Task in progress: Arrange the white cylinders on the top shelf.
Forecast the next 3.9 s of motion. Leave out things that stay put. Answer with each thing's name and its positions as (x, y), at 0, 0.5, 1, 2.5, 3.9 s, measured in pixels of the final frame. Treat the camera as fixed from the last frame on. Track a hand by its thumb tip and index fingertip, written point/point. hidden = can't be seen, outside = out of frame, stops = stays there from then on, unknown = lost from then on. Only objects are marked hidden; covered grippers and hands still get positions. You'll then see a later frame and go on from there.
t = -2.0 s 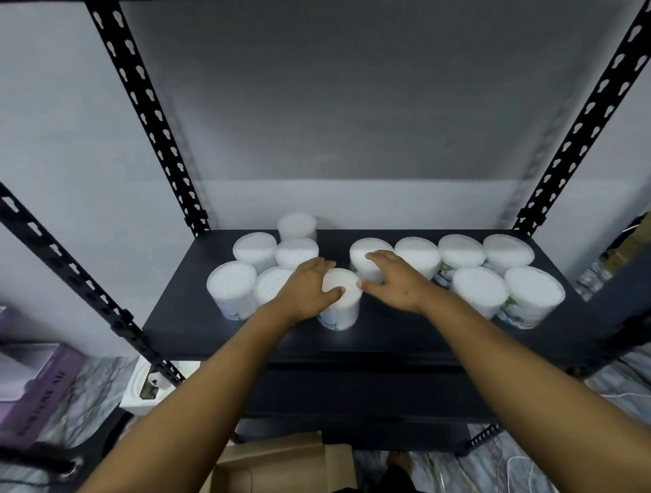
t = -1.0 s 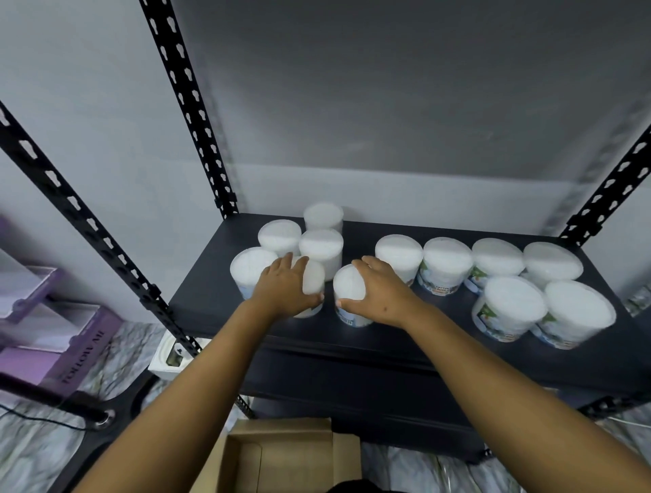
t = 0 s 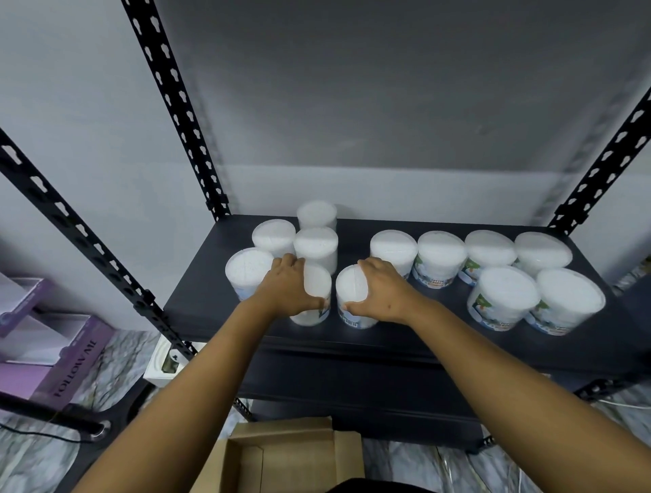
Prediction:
white cylindrical tub: (355, 297) (387, 302) (425, 305) (447, 301) (446, 297)
white cylindrical tub: (311, 295) (342, 299) (380, 302) (403, 299) (406, 295)
left hand: (328, 299)/(305, 261) (358, 306)/(336, 261) (396, 313)/(378, 270) (409, 303)/(387, 267) (416, 297)/(393, 261)
right hand: (344, 305)/(357, 262) (375, 310)/(387, 270) (414, 312)/(426, 271) (444, 307)/(455, 257) (439, 299)/(451, 255)

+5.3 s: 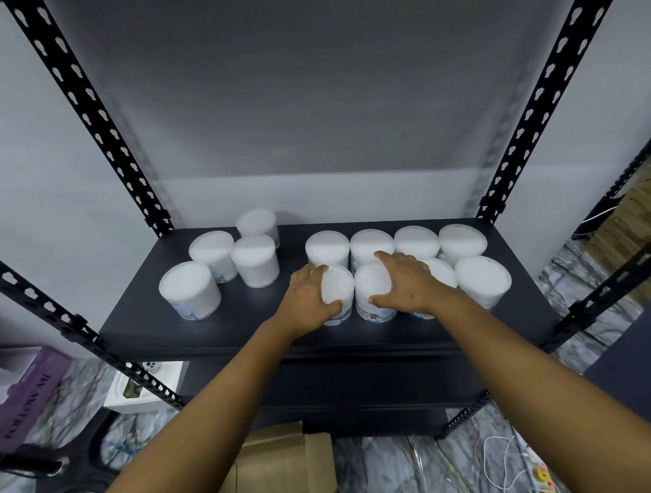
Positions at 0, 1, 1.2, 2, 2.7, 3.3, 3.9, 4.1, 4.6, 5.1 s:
right hand: (368, 298)/(377, 250) (370, 300)/(386, 265) (372, 301)/(384, 261) (372, 300)/(385, 260) (373, 300)/(388, 261) stops

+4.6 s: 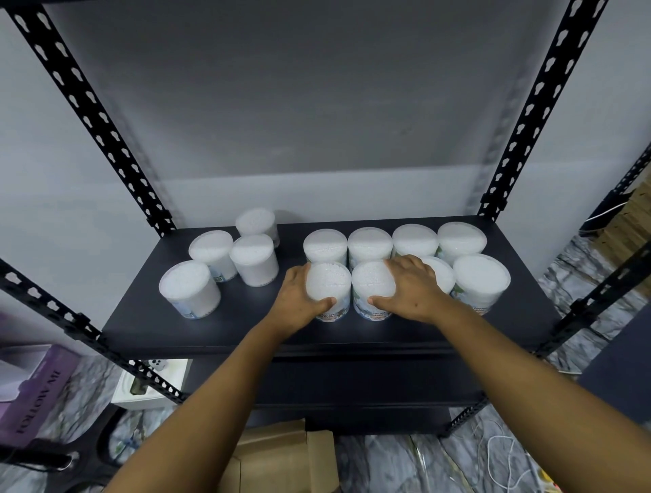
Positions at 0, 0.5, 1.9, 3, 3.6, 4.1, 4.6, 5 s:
white cylindrical tub: (372, 291) (373, 289) (326, 296) stops
white cylindrical tub: (329, 291) (330, 291) (377, 284) stops
white cylindrical tub: (189, 289) (189, 289) (185, 286) (227, 292) stops
white cylindrical tub: (254, 259) (254, 259) (242, 260) (277, 280) (272, 294) stops
left hand: (334, 298)/(315, 261) (333, 298)/(314, 262) (204, 278)/(192, 262) (240, 295)/(226, 264) (230, 299)/(224, 268) (226, 293)/(211, 269) (231, 301)/(216, 269) (230, 299)/(218, 268)
right hand: (370, 297)/(386, 257) (370, 295)/(387, 255) (237, 264)/(254, 236) (265, 290)/(279, 263) (252, 299)/(267, 259) (254, 304)/(264, 261) stops

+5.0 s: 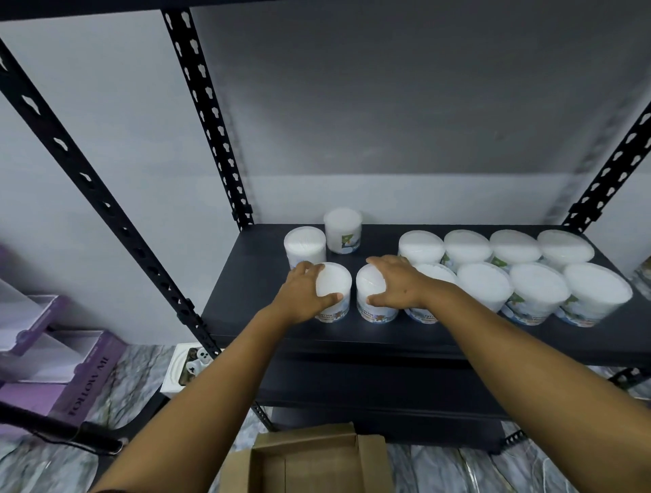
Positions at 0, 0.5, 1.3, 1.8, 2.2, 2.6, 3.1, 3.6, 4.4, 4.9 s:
white cylindrical tub: (305, 247) (305, 247) (305, 247) (306, 249) (309, 250) (316, 248) (335, 247) (337, 246) (335, 248) (332, 245)
white cylindrical tub: (343, 231) (343, 231) (343, 231) (339, 228) (338, 227) (349, 235) (371, 244) stops
left hand: (340, 294)/(320, 263) (337, 296)/(321, 262) (339, 287)/(326, 258) (302, 255)/(295, 235) (311, 249)/(300, 225) (317, 247)/(305, 227) (337, 249)/(325, 226) (339, 248)/(324, 223) (337, 249)/(319, 232) (339, 258)/(319, 235)
right hand: (368, 300)/(368, 255) (370, 302)/(371, 258) (361, 287)/(364, 247) (343, 236)/(357, 214) (329, 231)/(336, 207) (340, 239)/(350, 218) (360, 245)/(368, 214) (362, 253)/(365, 218) (357, 254)/(366, 220) (360, 254)/(375, 223)

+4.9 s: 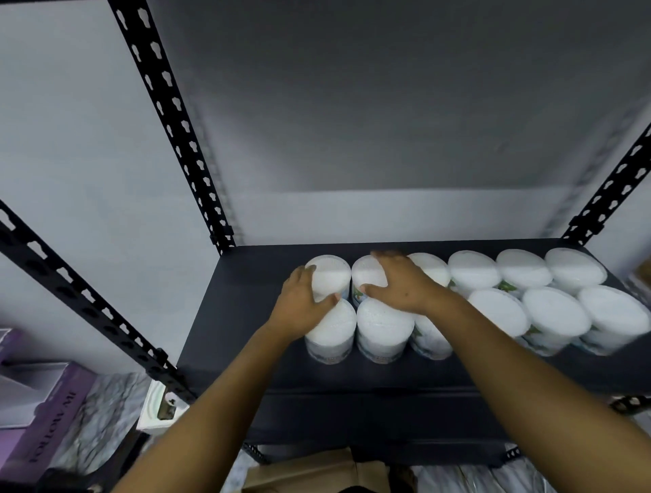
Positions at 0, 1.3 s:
left hand: (336, 292)/(311, 264) (358, 339)/(334, 298)
right hand: (360, 286)/(373, 248) (396, 336)/(423, 303)

